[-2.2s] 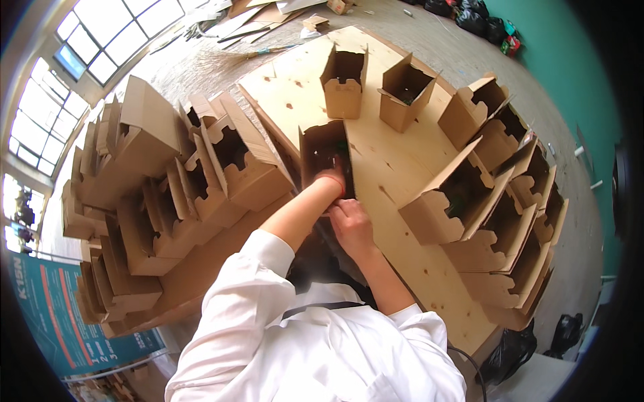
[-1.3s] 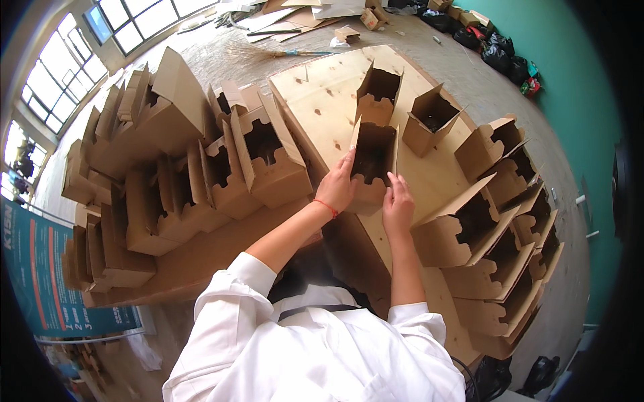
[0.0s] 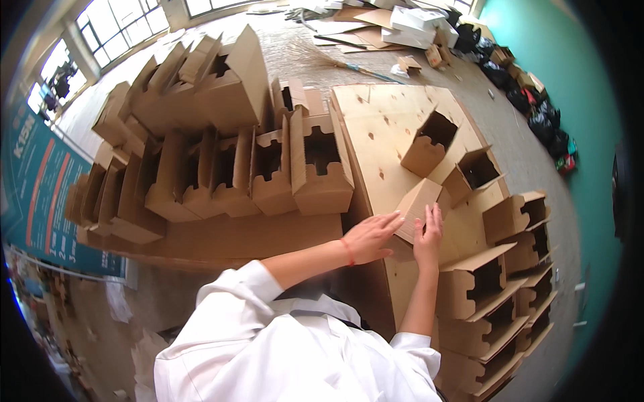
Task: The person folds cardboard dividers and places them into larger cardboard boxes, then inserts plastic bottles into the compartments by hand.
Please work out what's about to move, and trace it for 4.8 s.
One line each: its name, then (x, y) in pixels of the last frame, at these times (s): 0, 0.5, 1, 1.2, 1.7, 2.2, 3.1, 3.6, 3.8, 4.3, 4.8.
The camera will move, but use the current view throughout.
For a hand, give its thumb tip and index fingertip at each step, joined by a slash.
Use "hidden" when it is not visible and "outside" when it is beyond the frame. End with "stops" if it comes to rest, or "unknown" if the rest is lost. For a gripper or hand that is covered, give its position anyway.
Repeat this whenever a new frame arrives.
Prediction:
clear bottle with green label: hidden hidden hidden hidden hidden hidden hidden hidden hidden (89, 203) (104, 201)
left hand: (388, 248)/(401, 217) (323, 187)/(317, 160) (327, 195)/(319, 166) (327, 204)/(321, 168) (330, 202)/(326, 167) (252, 261)/(251, 243) (120, 260)/(118, 255) (95, 223)/(88, 211) (104, 221)/(97, 207) (94, 222)/(92, 217) (90, 223)/(88, 220)
right hand: (419, 217)/(430, 204) (347, 169)/(354, 157) (328, 195)/(335, 168) (328, 200)/(335, 172) (338, 197)/(342, 169) (284, 217)/(282, 197) (165, 250)/(158, 245) (99, 226)/(93, 215) (104, 222)/(96, 204) (113, 224)/(110, 207) (87, 212)/(87, 202)

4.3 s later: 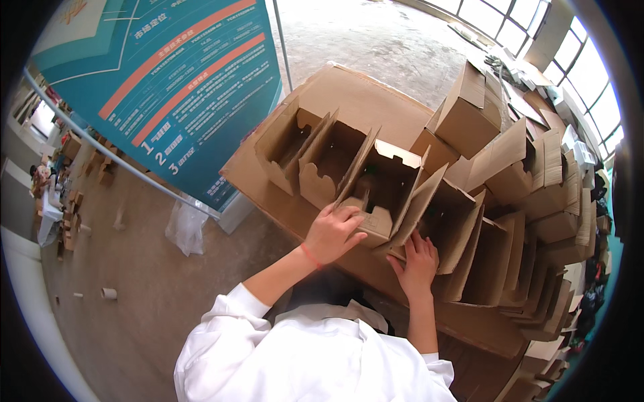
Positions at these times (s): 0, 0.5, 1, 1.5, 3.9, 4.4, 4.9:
clear bottle with green label: (363, 193) (371, 197) (377, 200) (382, 202) (328, 171) stops
left hand: (364, 236)/(359, 221) (325, 213)/(324, 205) (346, 223)/(342, 185) (342, 210)/(347, 193) unknown
right hand: (393, 256)/(407, 234) (362, 212)/(369, 194) (343, 238)/(350, 245) (355, 224)/(369, 225) unknown

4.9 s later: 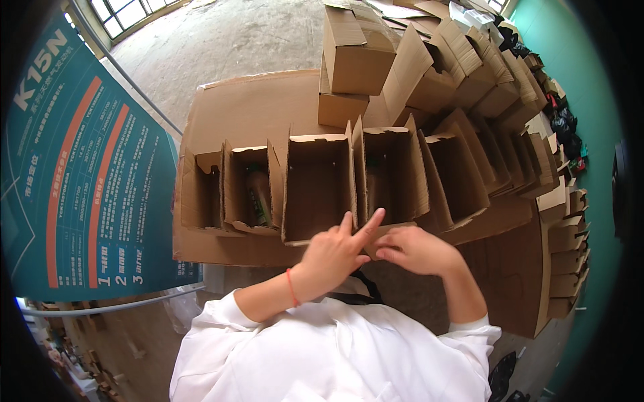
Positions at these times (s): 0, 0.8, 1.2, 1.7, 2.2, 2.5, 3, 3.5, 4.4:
clear bottle with green label: (375, 187) (379, 175) (381, 168) (314, 186) (311, 196) stops
left hand: (360, 257)/(376, 215) (360, 252)/(366, 233) (357, 252)/(366, 221) (343, 264)/(350, 240) (329, 256)/(333, 235) (381, 273)/(393, 238) (413, 236)/(415, 229) (412, 239)/(442, 209) (415, 223)/(408, 220)
right hand: (380, 255)/(382, 252) (375, 187)/(381, 189) (407, 189)/(382, 166) (294, 202)/(327, 171) (298, 215)/(295, 195) (451, 178)/(451, 166) (427, 193)/(433, 189) (393, 209)/(390, 202) (393, 178)/(390, 171)

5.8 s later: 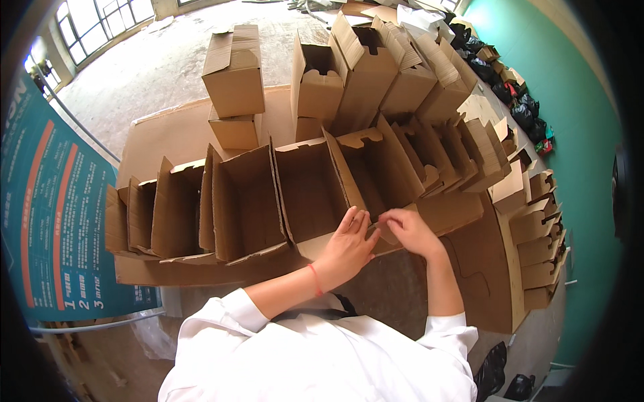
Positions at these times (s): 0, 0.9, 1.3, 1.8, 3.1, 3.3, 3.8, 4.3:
clear bottle with green label: hidden hidden hidden (270, 206) (254, 217) stops
left hand: (369, 253)/(380, 226) (376, 256)/(385, 222) (373, 259)/(382, 226) (302, 264)/(296, 247) (363, 251)/(367, 228) (372, 238)/(370, 201) (361, 235)/(366, 195) (367, 234)/(369, 197)
right hand: (389, 221)/(383, 219) (367, 195)/(373, 188) (365, 183)/(372, 185) (296, 208)/(281, 180) (419, 161)/(420, 154) (403, 173)/(404, 168) (425, 180)/(420, 182) (404, 176)/(405, 170)

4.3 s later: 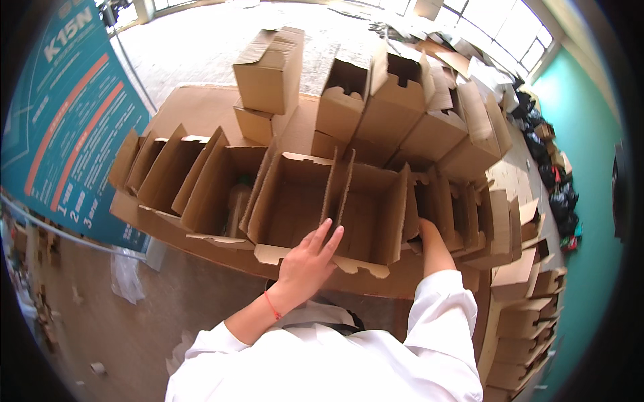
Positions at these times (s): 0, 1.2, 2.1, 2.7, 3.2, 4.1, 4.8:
clear bottle with green label: hidden (315, 202) (287, 208) stops
left hand: (330, 265)/(342, 228) (332, 272)/(340, 238) (312, 269)/(324, 245) (310, 259)/(320, 238) unknown
right hand: (408, 225)/(413, 220) (341, 181)/(340, 172) (427, 217)/(430, 205) (442, 241)/(439, 232) (448, 223)/(450, 225) (428, 235)/(435, 234) (492, 242)/(502, 209)

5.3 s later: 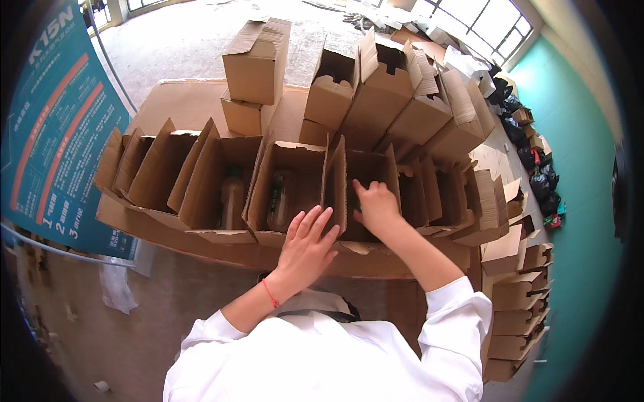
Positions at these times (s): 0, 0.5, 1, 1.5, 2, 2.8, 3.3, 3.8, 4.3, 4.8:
clear bottle with green label: (425, 201) (385, 208) (347, 214) stops
left hand: (332, 252)/(338, 229) (330, 254)/(337, 232) (322, 254)/(334, 225) (334, 243)/(337, 215) (392, 263)/(397, 243) (398, 265)/(404, 249) (448, 255)/(465, 234) (446, 253)/(463, 235) (440, 245)/(442, 239) (439, 251)/(443, 242)
right hand: (358, 211)/(356, 182) (359, 217)/(364, 196) (384, 228)/(385, 226) (411, 245)/(410, 243) (449, 204)/(447, 202) (432, 212)/(436, 213) (427, 219)/(427, 212) (435, 227)/(434, 228) (435, 223)/(430, 228) (482, 219)/(466, 221)

